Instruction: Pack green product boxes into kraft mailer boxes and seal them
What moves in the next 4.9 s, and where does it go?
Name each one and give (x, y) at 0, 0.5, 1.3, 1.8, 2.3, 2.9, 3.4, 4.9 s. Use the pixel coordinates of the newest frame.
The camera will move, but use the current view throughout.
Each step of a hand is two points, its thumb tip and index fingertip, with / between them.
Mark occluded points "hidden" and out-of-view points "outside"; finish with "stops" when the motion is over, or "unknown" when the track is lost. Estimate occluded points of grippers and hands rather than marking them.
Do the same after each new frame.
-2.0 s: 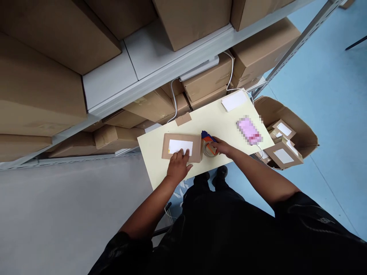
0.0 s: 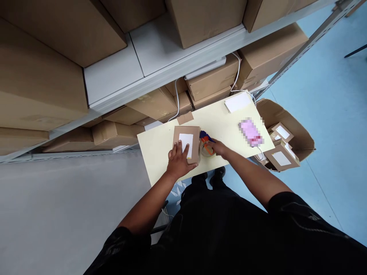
blue and orange tape dispenser: (207, 144) (203, 139) (210, 164) (208, 137) (215, 156) (208, 165) (207, 139) (210, 142)
left hand: (197, 163)/(188, 144) (197, 161)/(187, 141) (203, 156)/(187, 140) (193, 157)/(189, 143) (194, 157)/(189, 142) (197, 156)/(188, 142) (197, 164)/(190, 147) (195, 159)/(190, 145)
right hand: (205, 142)/(206, 141) (202, 138)/(203, 135) (208, 161)/(206, 157) (207, 138)/(208, 137) (216, 158)/(214, 154) (208, 164)/(206, 156) (206, 140)/(207, 139) (211, 143)/(210, 140)

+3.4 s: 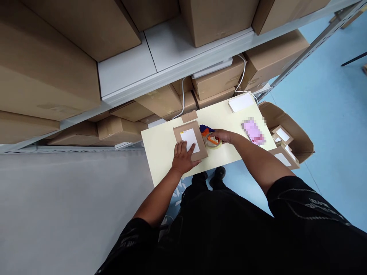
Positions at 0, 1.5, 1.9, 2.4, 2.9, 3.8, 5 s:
blue and orange tape dispenser: (210, 137) (214, 139) (218, 150) (222, 169) (217, 156) (209, 165) (224, 139)
left hand: (199, 161)/(194, 144) (198, 156)/(193, 142) (199, 153)/(191, 137) (199, 154)/(192, 137) (198, 153)/(191, 137) (198, 153)/(191, 137) (192, 148)/(189, 138)
right hand: (209, 137)/(210, 136) (214, 141)/(213, 138) (219, 154)/(216, 149) (224, 169)/(220, 157) (218, 158)/(215, 146) (209, 168)/(208, 157) (229, 137)/(235, 134)

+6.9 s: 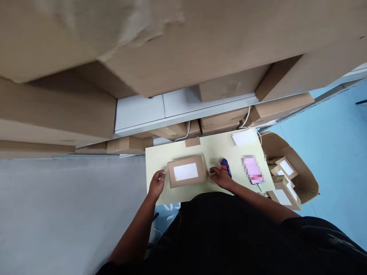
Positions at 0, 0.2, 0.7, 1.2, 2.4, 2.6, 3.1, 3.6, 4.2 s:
left hand: (166, 171)/(166, 172) (169, 179)/(174, 178) (166, 176)/(171, 173) (167, 169)/(168, 167) (234, 142)/(235, 145) (235, 143)/(235, 145) (240, 140)/(238, 141) (241, 131)/(240, 133) (241, 132)/(240, 133)
right hand: (209, 176)/(208, 172) (205, 178)/(204, 172) (204, 167)/(202, 169) (227, 154)/(226, 154) (252, 143)/(252, 135) (252, 143)/(252, 135) (252, 142)/(253, 136) (252, 145)/(252, 137) (251, 146)/(250, 137)

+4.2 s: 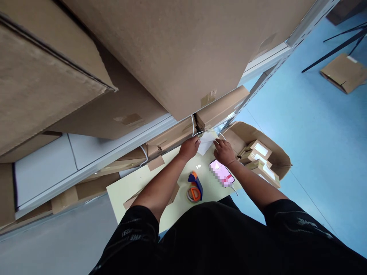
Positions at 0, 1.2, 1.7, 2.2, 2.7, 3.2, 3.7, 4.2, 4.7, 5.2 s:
white adhesive label with yellow mark: (206, 138) (201, 140) (184, 137) (152, 171) (131, 212) (119, 239) (113, 252) (110, 261) (111, 261) outside
left hand: (199, 141)/(200, 142) (192, 138)/(192, 139) (176, 138)/(177, 140) (133, 175)/(139, 172) (107, 220)/(120, 213) (96, 245)/(112, 236) outside/(98, 269) outside/(95, 271) (87, 272)/(102, 262) outside
right hand: (216, 150)/(213, 142) (212, 150)/(210, 144) (212, 150)/(210, 145) (199, 159)/(199, 153) (142, 211)/(155, 206) (126, 243)/(144, 233) (128, 243)/(149, 232) (121, 256)/(144, 243) outside/(132, 257) outside/(117, 274)

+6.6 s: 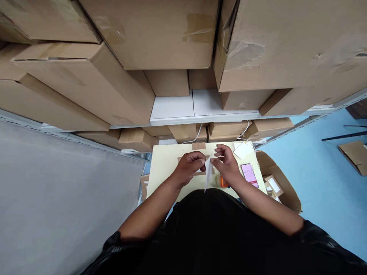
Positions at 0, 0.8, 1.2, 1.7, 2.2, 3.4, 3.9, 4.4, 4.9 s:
white adhesive label with yellow mark: (208, 171) (205, 163) (195, 166) (186, 164) (191, 164) (198, 158) (193, 162) (196, 165) (196, 169)
translucent label backing sheet: hidden (204, 173) (178, 192) (153, 196) hidden hidden hidden hidden hidden
left hand: (206, 161)/(204, 165) (195, 171)/(194, 174) (166, 203)/(166, 206) (149, 201)/(150, 204) (122, 187)/(124, 188) (191, 161)/(192, 165) (186, 165)/(188, 167) (181, 167)/(184, 171) (186, 167)/(188, 171)
right hand: (213, 159)/(217, 150) (213, 158)/(212, 162) (204, 154)/(204, 156) (191, 158)/(192, 160) (195, 161)/(196, 163) (208, 163)/(208, 167) (204, 165)/(206, 168) (205, 163)/(208, 166) (206, 166)/(209, 166)

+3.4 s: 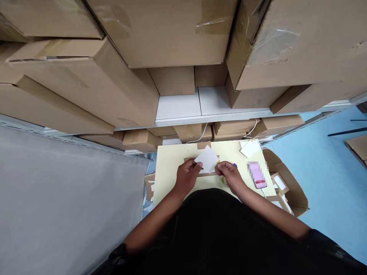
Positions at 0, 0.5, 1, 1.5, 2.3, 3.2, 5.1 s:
kraft mailer box with white label: (202, 167) (202, 167) (202, 167) (202, 167) (202, 167) (202, 167) (312, 206)
white adhesive label with yellow mark: (207, 159) (201, 164) (204, 166) (205, 170) (204, 166) (203, 166) (315, 207)
left hand: (201, 163)/(202, 167) (196, 167)/(197, 169) (190, 168)/(192, 173) (194, 168)/(196, 173) (193, 166)/(192, 170) (182, 178)/(181, 168) (296, 214)/(289, 191)
right hand: (218, 165)/(218, 168) (213, 166)/(215, 169) (214, 164)/(217, 168) (216, 168)/(219, 168) (215, 163)/(216, 167) (228, 169)/(225, 165) (333, 241)/(333, 221)

